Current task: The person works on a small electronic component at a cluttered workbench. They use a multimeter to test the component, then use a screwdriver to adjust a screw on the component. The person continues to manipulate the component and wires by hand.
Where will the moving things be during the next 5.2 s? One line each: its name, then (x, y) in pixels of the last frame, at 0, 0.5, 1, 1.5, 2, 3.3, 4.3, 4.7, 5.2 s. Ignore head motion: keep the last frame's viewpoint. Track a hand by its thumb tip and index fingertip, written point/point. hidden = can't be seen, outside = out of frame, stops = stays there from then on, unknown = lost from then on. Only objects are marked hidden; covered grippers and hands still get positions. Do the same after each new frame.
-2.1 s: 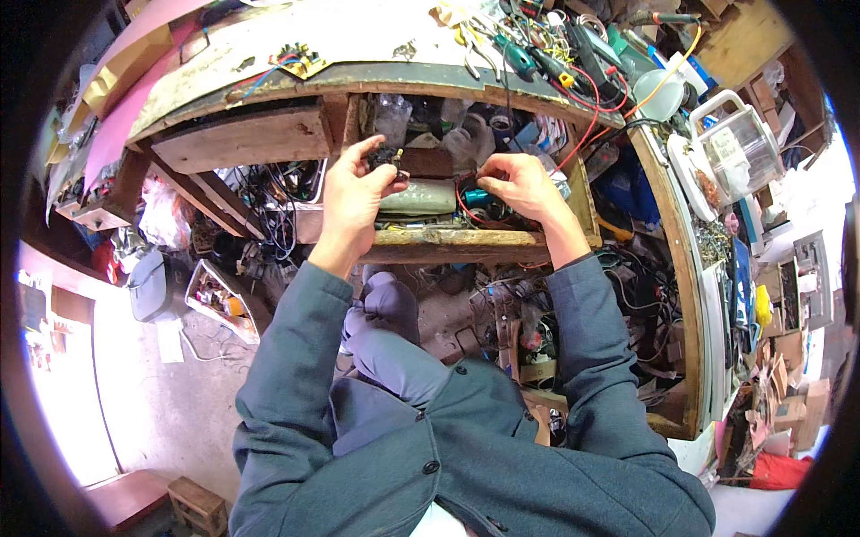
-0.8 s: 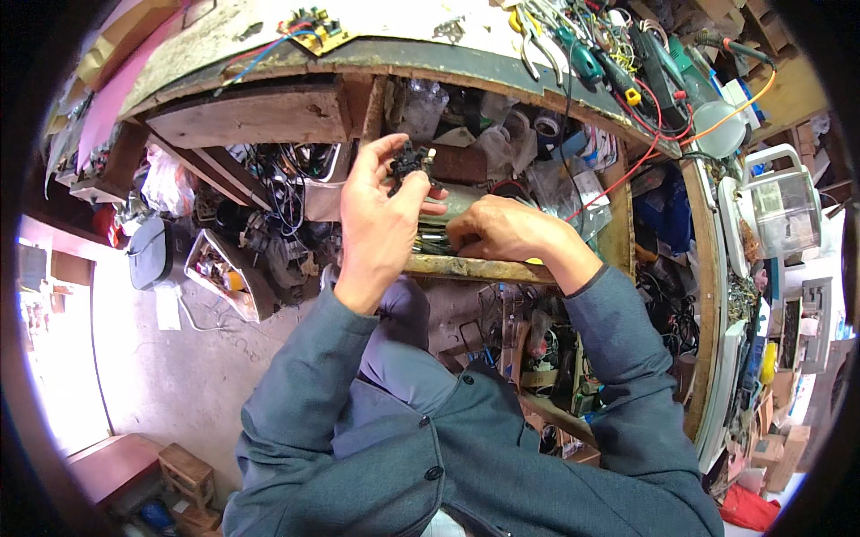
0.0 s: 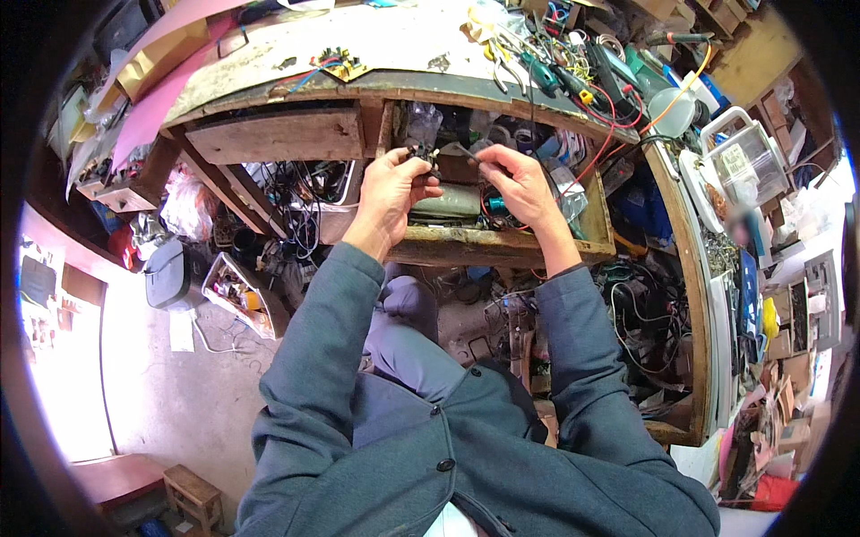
thin metal screwdriver-like tool: (469, 154) (442, 162) (442, 169) (440, 171) (443, 168) (438, 173) (445, 167) stops
right hand: (480, 168)/(476, 163) (461, 174)/(454, 166) (457, 179)/(448, 170) (454, 182)/(446, 170) (455, 181)/(446, 170) (452, 183)/(444, 173) (461, 176)/(458, 168) stops

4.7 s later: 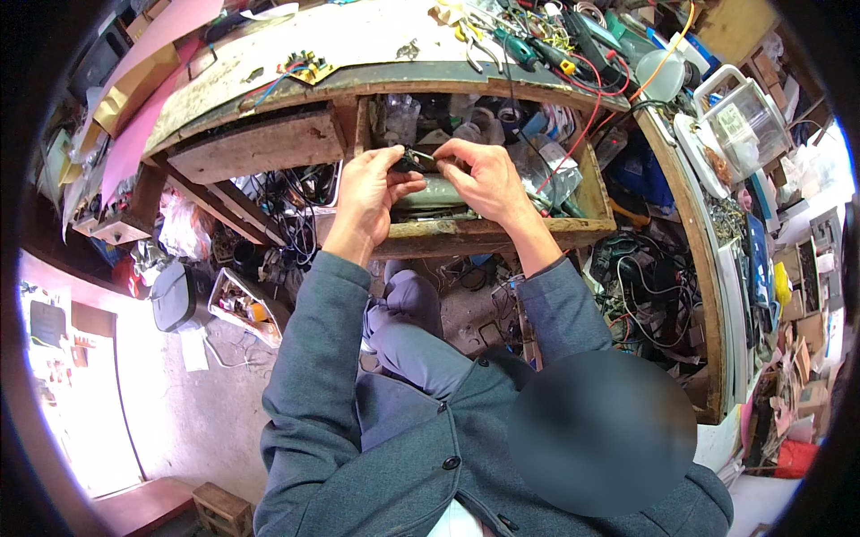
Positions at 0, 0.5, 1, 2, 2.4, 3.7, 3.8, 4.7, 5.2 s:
thin metal screwdriver-like tool: (426, 156) (426, 158) (461, 113) (453, 66) stops
red and black multimeter probes: hidden hidden hidden hidden (511, 166) (473, 150) (472, 150) (468, 150) (505, 149)
right hand: (445, 164)/(442, 156) (443, 167)/(439, 160) (473, 132)/(473, 129) (521, 169)/(530, 163) (521, 180)/(524, 168) (483, 143)/(479, 133) (481, 143)/(478, 133) (477, 144)/(472, 136) (494, 139)/(497, 136)

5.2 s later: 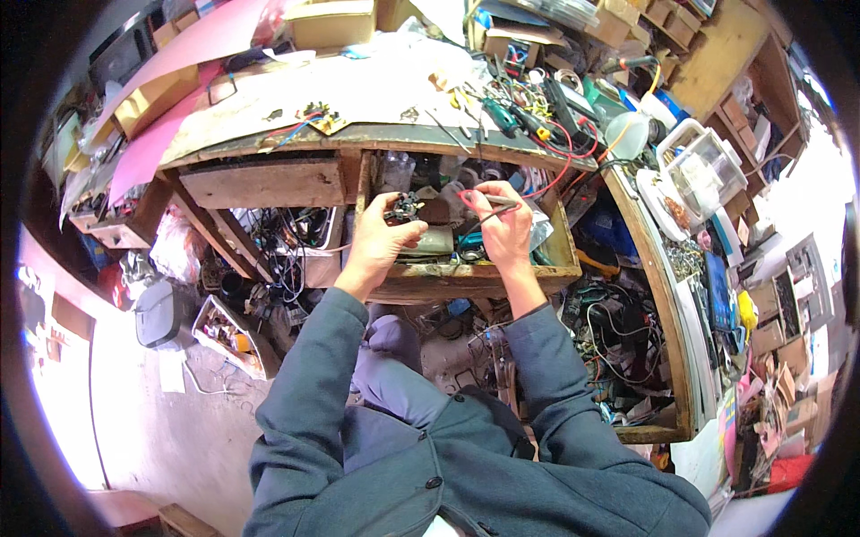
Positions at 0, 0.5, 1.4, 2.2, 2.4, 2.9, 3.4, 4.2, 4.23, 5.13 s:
small black rotary switch component: (403, 209) (409, 208) (410, 209) (408, 212) (408, 209) (407, 219) (409, 227) stops
red and black multimeter probes: (484, 205) (492, 236) hidden hidden hidden hidden hidden hidden hidden hidden
left hand: (423, 227)/(408, 201) (427, 230)/(413, 198) (424, 232)/(411, 197) (424, 234)/(410, 199) (417, 223)/(405, 197) (395, 206)/(400, 202) (404, 208)/(407, 206) stops
right hand: (475, 197)/(477, 194) (506, 235)/(493, 223) (431, 204)/(430, 201) (426, 208)/(430, 211) (425, 210)/(429, 215) (427, 208)/(432, 216) (425, 215)/(427, 220) (425, 214)/(426, 218) (426, 212)/(427, 216) (442, 102)/(449, 96)

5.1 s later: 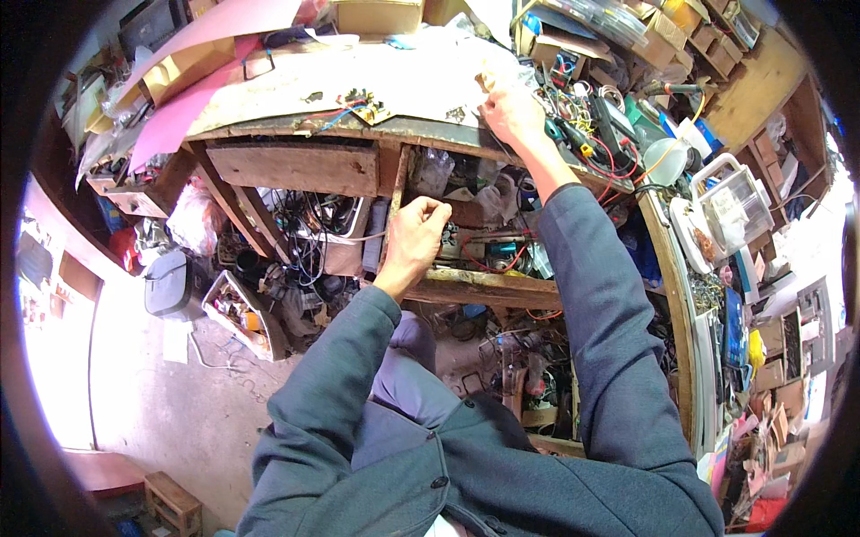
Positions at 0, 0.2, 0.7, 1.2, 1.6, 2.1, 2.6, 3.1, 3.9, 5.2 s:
small black rotary switch component: (446, 234) (448, 234) (452, 239) (442, 238) (442, 241) (442, 245) (440, 243) (444, 244) (387, 300) (402, 301)
thin metal screwdriver-like tool: (494, 137) (494, 137) (494, 137) (494, 137) (494, 137) (494, 137) (494, 137) (492, 137) (491, 192) (398, 276)
left hand: (446, 207)/(446, 214) (448, 209)/(446, 214) (451, 211)/(451, 216) (452, 202)/(457, 209) (451, 208)/(454, 215) (452, 209)/(455, 214) (449, 212)/(452, 221) (451, 215)/(452, 221) (380, 264)/(384, 268) (381, 267)/(385, 274)
right hand: (490, 104)/(497, 99) (489, 101)/(493, 101) (495, 98)/(501, 94) (474, 203)/(477, 198) (470, 206)/(467, 201) (466, 216)/(465, 212) (462, 217)/(458, 217) (506, 156)/(508, 153) (503, 213)/(506, 203) (424, 304)/(411, 279)

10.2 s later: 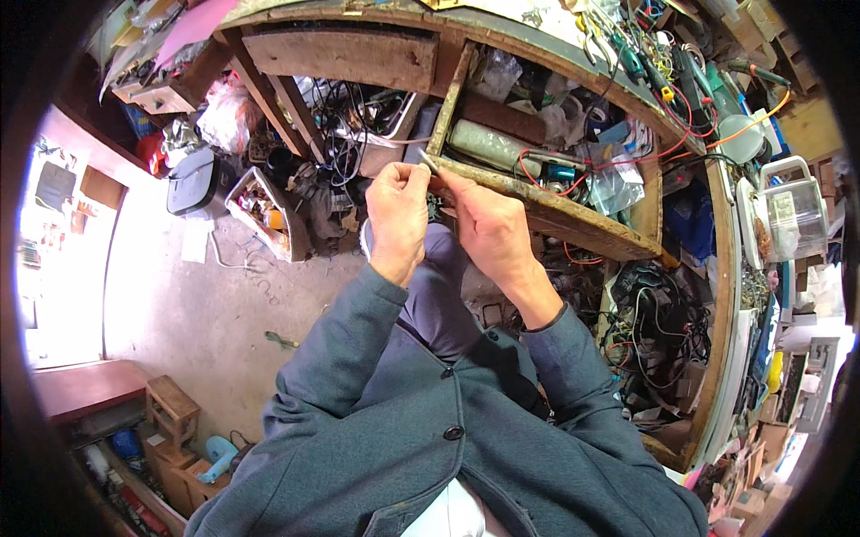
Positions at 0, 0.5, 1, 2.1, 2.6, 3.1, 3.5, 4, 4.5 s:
small black rotary switch component: (434, 208) (437, 209) (437, 207) (434, 204) (433, 201) (498, 153) (498, 161) (497, 156) (516, 150)
thin metal screwdriver-like tool: (430, 164) (433, 164) (437, 169) (429, 155) (472, 122) hidden hidden hidden hidden
tiny metal contact piece: hidden hidden hidden hidden hidden (519, 119) (523, 128) (549, 121) (539, 121)
left hand: (423, 166)/(426, 173) (423, 166)/(426, 175) (424, 165)/(426, 173) (424, 161)/(426, 169) (426, 157)/(431, 167) (513, 110)/(515, 121) (520, 125)/(523, 135) (506, 125)/(520, 117) (514, 134)/(519, 113)
right hand: (459, 198)/(451, 168) (459, 208)/(448, 174) (466, 217)/(452, 180) (458, 204)/(444, 167) (493, 157)/(489, 134) (530, 137)/(528, 127) (529, 136)/(527, 131) (554, 123)/(552, 124) (548, 131)/(539, 121)

